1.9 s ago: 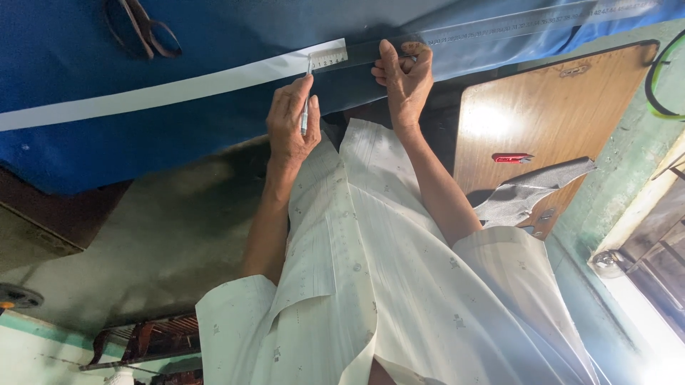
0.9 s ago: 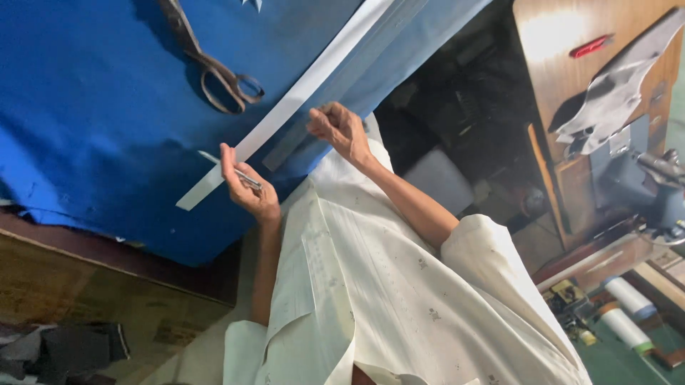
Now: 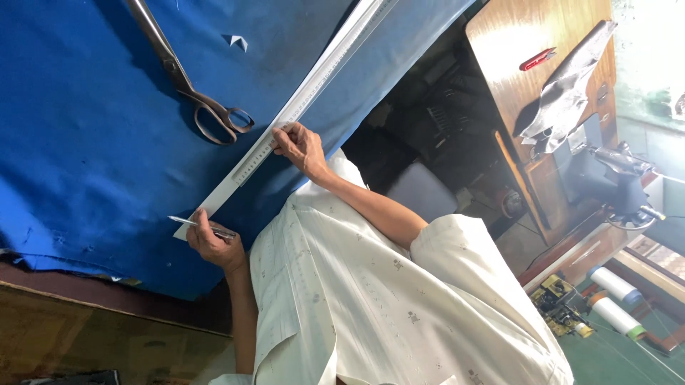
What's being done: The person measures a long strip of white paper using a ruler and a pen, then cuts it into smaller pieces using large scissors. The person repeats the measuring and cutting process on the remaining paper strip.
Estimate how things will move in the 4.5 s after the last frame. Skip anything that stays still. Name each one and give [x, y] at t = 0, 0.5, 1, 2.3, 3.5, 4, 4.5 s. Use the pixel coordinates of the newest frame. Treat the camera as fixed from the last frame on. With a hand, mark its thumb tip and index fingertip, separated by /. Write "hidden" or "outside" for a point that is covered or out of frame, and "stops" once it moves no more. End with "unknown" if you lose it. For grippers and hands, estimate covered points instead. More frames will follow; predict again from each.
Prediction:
long white paper strip: [284, 115] [285, 115] [259, 151] stops
clear plastic ruler: [316, 83] [317, 84] [314, 84] [295, 125] hidden outside outside
silver pen: [201, 227] [206, 227] [241, 209] [230, 232] hidden hidden hidden
large metal scissors: [182, 83] [182, 83] [182, 83] [182, 83] hidden [258, 200] [279, 216]
left hand: [205, 223]/[202, 209] [215, 223]/[205, 207] [248, 204]/[238, 195] [234, 227]/[224, 219] [240, 114]/[216, 113] [299, 218]/[305, 224] [320, 238]/[323, 247]
right hand: [270, 129]/[274, 138] [270, 130]/[274, 140] [274, 129]/[280, 138] [249, 174]/[262, 167] [318, 8]/outside [241, 35]/outside [249, 182]/[236, 169]

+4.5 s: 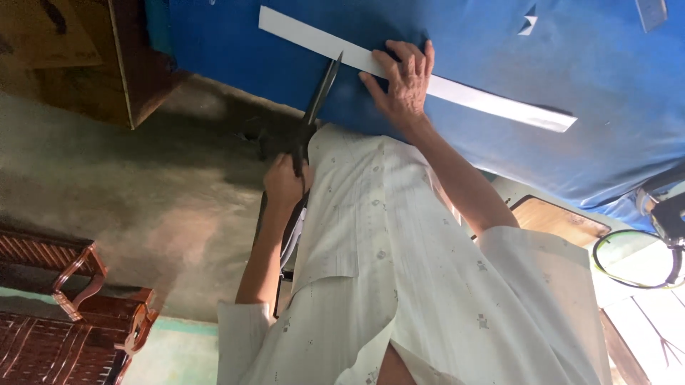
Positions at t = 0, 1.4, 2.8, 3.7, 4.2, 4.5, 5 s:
large metal scissors: [312, 112] [317, 96] outside stops
short white paper offcut: hidden [298, 27] outside outside hidden hidden hidden
left hand: [303, 165]/[294, 172] [306, 137]/[297, 149] outside outside [414, 45]/[429, 27] [296, 63]/[295, 46] outside
right hand: [361, 70]/[376, 51] [361, 73]/[378, 48] [435, 108]/[438, 101] [469, 197]/[465, 193] [519, 157]/[531, 157] [509, 137]/[562, 149] [452, 114]/[471, 109]

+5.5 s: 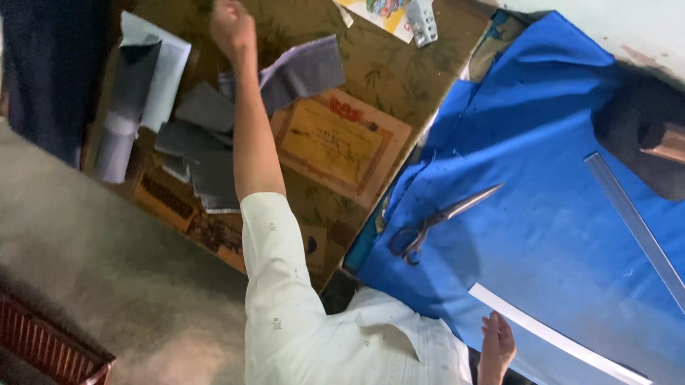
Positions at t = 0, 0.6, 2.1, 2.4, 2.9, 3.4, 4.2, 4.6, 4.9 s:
small folded white paper strip: hidden [348, 26] outside outside outside outside outside outside outside
left hand: [232, 3]/[239, 9] [351, 57]/[348, 52] outside outside outside outside outside outside outside
right hand: [494, 316]/[493, 314] [482, 297]/[480, 295] outside outside outside outside outside outside outside

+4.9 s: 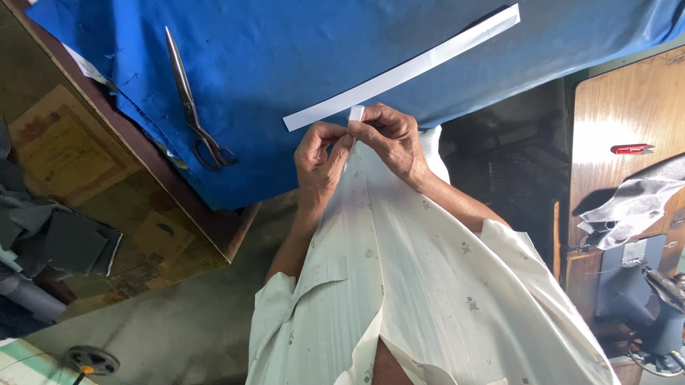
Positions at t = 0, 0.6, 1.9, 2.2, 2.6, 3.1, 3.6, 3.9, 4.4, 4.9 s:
large metal scissors: [193, 113] [193, 113] [304, 132] [328, 123] [324, 116] stops
small folded white paper strip: [354, 120] [353, 117] [351, 97] [342, 97] [331, 109] [331, 114] [330, 114] [333, 113] [337, 110] [337, 103]
left hand: [349, 135]/[346, 132] [342, 104]/[337, 88] [308, 169]/[309, 178] [334, 171]/[330, 177] [334, 164]/[332, 167] [334, 163]/[335, 164] [335, 167]/[334, 166] [333, 167]/[332, 168] [330, 163]/[330, 163] [327, 162]/[327, 164]
right hand: [351, 126]/[353, 125] [352, 120]/[349, 118] [350, 79]/[346, 79] [339, 79]/[334, 76] [325, 91]/[320, 83] [321, 93]/[316, 86] [320, 95]/[316, 89] [320, 96]/[316, 87] [325, 95]/[322, 85] [323, 91]/[321, 79]

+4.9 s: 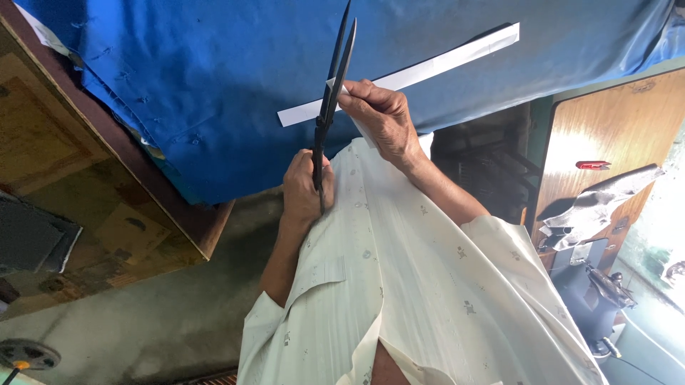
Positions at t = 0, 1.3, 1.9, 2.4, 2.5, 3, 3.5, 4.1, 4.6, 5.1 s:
large metal scissors: [323, 118] [322, 119] [322, 118] [323, 117] [323, 118] [322, 116] [259, 105] [299, 76] [341, 73] [380, 85]
small folded white paper strip: [351, 113] [353, 105] [348, 97] [349, 95] [349, 95] [351, 95] [357, 103] [350, 134] [376, 145] [408, 161]
left hand: [329, 168]/[329, 170] [324, 165]/[326, 165] [332, 165]/[325, 159] [329, 163]/[324, 159] [327, 163]/[323, 159] [327, 161]/[322, 159] [285, 150]/[287, 156] [336, 124]/[337, 127] [369, 128]/[366, 134] [391, 140]/[380, 150]
right hand: [338, 100]/[336, 87] [340, 98]/[337, 82] [347, 96]/[339, 83] [349, 94]/[340, 86] [349, 94]/[339, 87] [349, 92]/[339, 85] [354, 88]/[350, 69] [348, 118]/[354, 105] [387, 129]/[390, 111] [416, 147]/[417, 148]

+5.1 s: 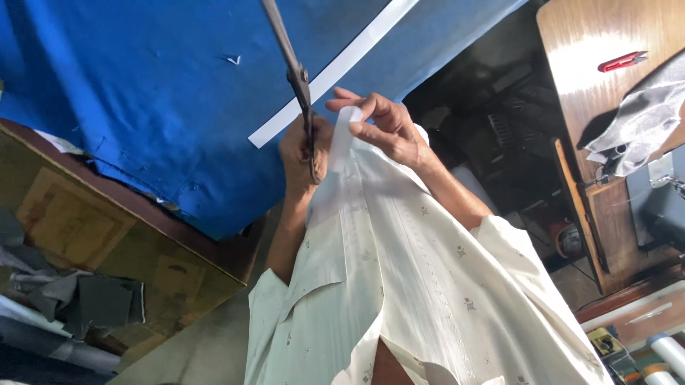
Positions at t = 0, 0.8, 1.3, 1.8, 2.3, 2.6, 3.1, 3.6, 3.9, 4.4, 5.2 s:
large metal scissors: [296, 77] [319, 151] [318, 152] [318, 149] [316, 147] [320, 154] [323, 157] [308, 139] [323, 81] [354, 71] [347, 52]
small folded white paper strip: [342, 139] [381, 94] [370, 95] [367, 92] [383, 61] [392, 78] [396, 83] [424, 74] [389, 94] [392, 101] [387, 123]
left hand: [328, 124]/[327, 137] [317, 188]/[307, 197] [314, 186]/[306, 198] [311, 184]/[307, 198] [309, 184]/[301, 185] [306, 186]/[298, 192] [310, 191]/[298, 198] [304, 176]/[297, 180] [339, 133]/[338, 135] [377, 119]/[371, 144] [369, 126]/[371, 132]
right hand: [344, 123]/[348, 123] [382, 74]/[380, 66] [372, 73]/[369, 64] [367, 70]/[364, 62] [387, 65]/[374, 50] [395, 81]/[377, 74] [399, 88]/[381, 86] [446, 27]/[392, 38] [389, 81]/[392, 49] [401, 95]/[413, 64] [416, 112]/[405, 82]

